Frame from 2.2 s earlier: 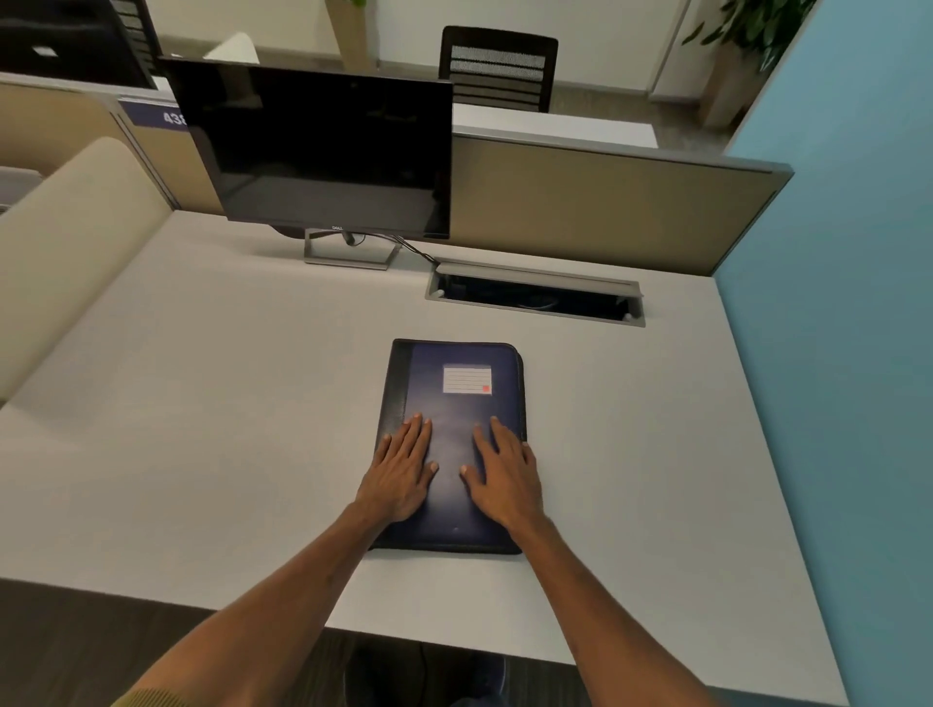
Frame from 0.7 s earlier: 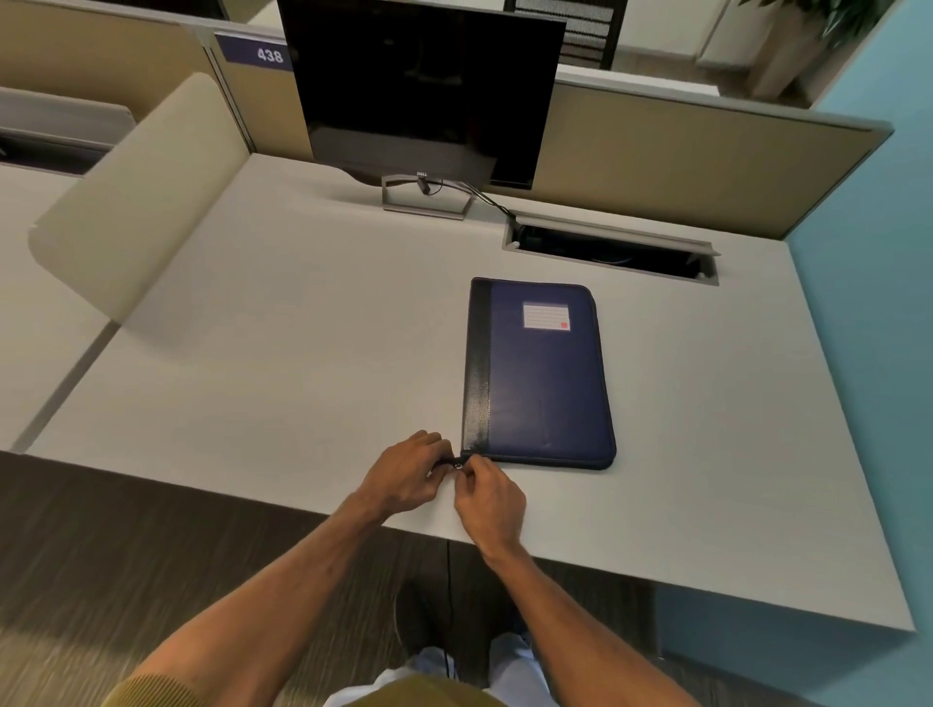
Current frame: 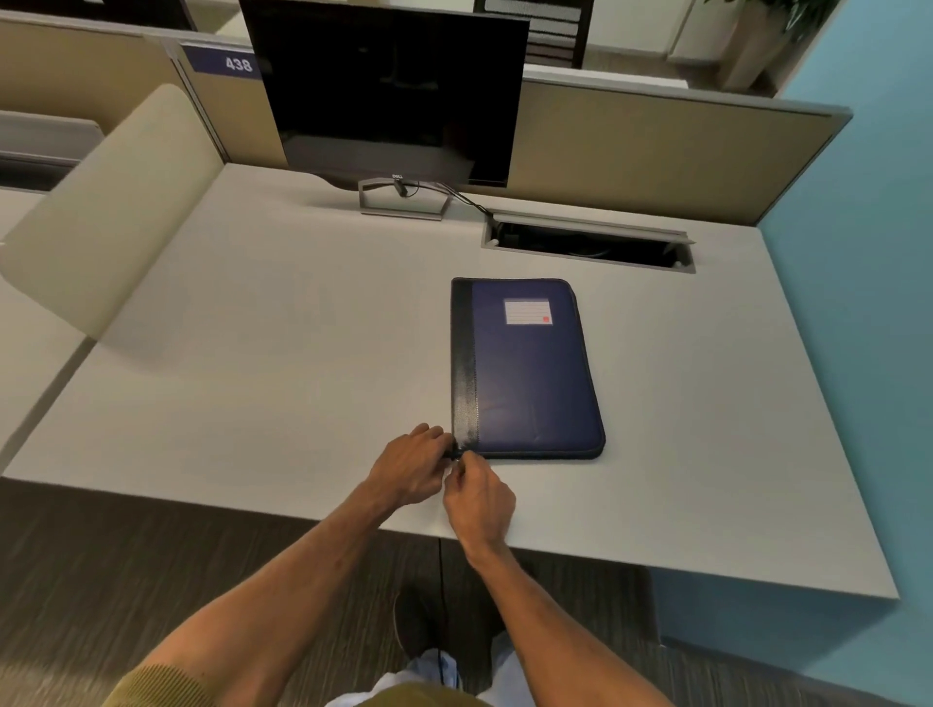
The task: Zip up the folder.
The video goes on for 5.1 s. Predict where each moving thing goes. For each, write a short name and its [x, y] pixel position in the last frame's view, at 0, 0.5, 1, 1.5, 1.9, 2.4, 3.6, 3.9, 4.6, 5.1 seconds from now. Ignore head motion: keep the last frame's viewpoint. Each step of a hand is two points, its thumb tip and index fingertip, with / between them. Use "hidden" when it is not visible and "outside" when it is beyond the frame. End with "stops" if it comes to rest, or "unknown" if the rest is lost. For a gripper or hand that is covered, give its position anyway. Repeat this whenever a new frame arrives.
navy blue zip folder: [523, 366] [527, 368] [527, 366] [525, 365] [523, 366] [526, 366] [519, 351] [521, 342] [516, 343] [507, 353]
left hand: [450, 456]/[448, 451] [452, 457]/[448, 452] [477, 464]/[486, 412] [466, 456]/[479, 410] [464, 454]/[466, 409] [583, 475]/[601, 426] [562, 456]/[566, 431] [559, 435]/[561, 415] [553, 438]/[553, 417] [549, 450]/[535, 436]
right hand: [453, 463]/[459, 460] [508, 460]/[513, 469] [508, 458]/[512, 467] [567, 466]/[564, 475] [606, 463]/[603, 470] [601, 454]/[604, 448] [591, 417]/[591, 419] [589, 399]/[591, 401] [595, 369]/[594, 372] [590, 349]/[589, 351]

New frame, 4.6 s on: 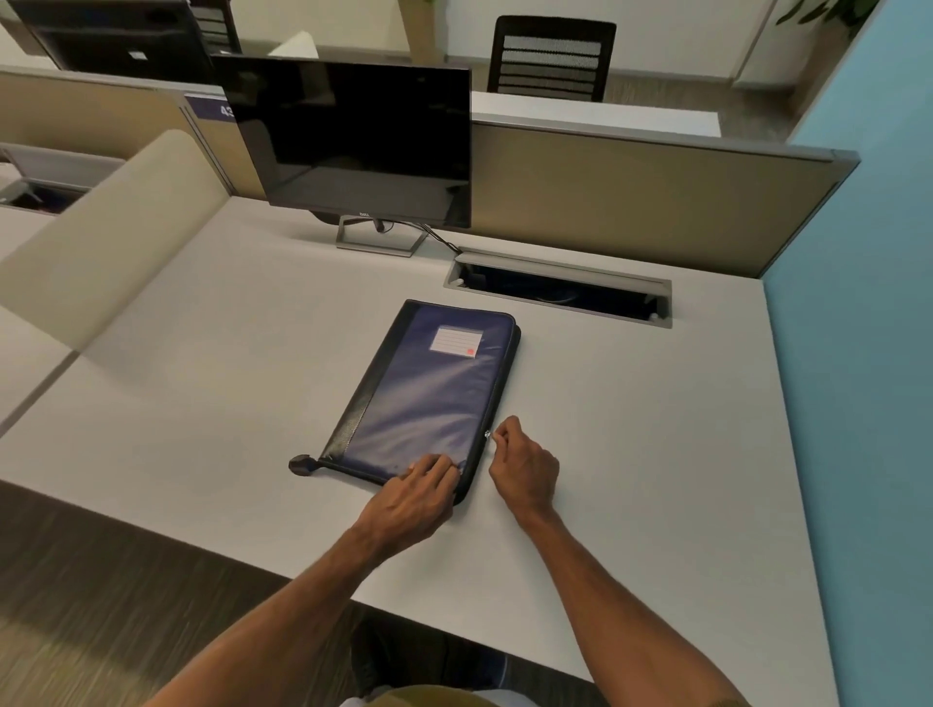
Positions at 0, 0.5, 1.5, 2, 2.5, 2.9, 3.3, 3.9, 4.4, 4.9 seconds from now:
navy blue zip folder: [426, 395] [418, 404] [415, 409] [413, 412] [421, 412] [433, 418] [437, 418] [434, 416] [434, 417] [421, 424]
left hand: [449, 501]/[451, 478] [437, 514]/[431, 496] [489, 438]/[477, 377] [473, 398]/[466, 371] [449, 326]/[452, 318] [440, 330]/[442, 325] [484, 345]/[492, 338] [491, 353]/[504, 338] [526, 391]/[527, 352] [510, 414]/[509, 402]
right hand: [504, 432]/[508, 434] [510, 407]/[513, 408] [526, 380]/[529, 385] [530, 349]/[531, 352] [527, 344]/[527, 347] [519, 332]/[518, 338] [524, 340]/[522, 345] [522, 344]/[521, 347] [528, 349]/[524, 349] [518, 351]/[518, 352]

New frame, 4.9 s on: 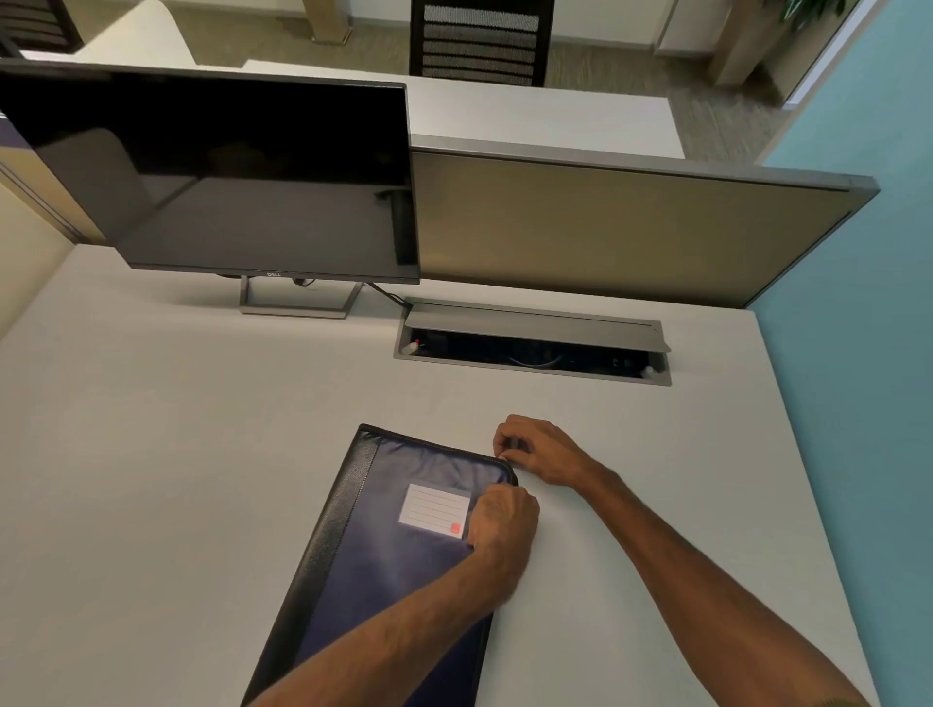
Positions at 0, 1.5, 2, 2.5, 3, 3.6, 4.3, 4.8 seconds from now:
navy blue zip folder: [392, 568] [315, 574] [295, 593] [283, 595] [279, 581] [280, 579] [295, 578] [323, 581]
left hand: [502, 528]/[497, 505] [445, 523]/[433, 533] [447, 559]/[417, 503] [421, 555]/[400, 506] [399, 577]/[389, 526] [406, 583]/[398, 537] [426, 584]/[413, 527] [463, 545]/[448, 494]
right hand: [505, 451]/[504, 449] [488, 501]/[487, 504] [473, 538]/[473, 535] [453, 514]/[451, 516] [422, 483]/[422, 483] [412, 425]/[409, 432] [449, 459]/[453, 455] [472, 575]/[472, 578]

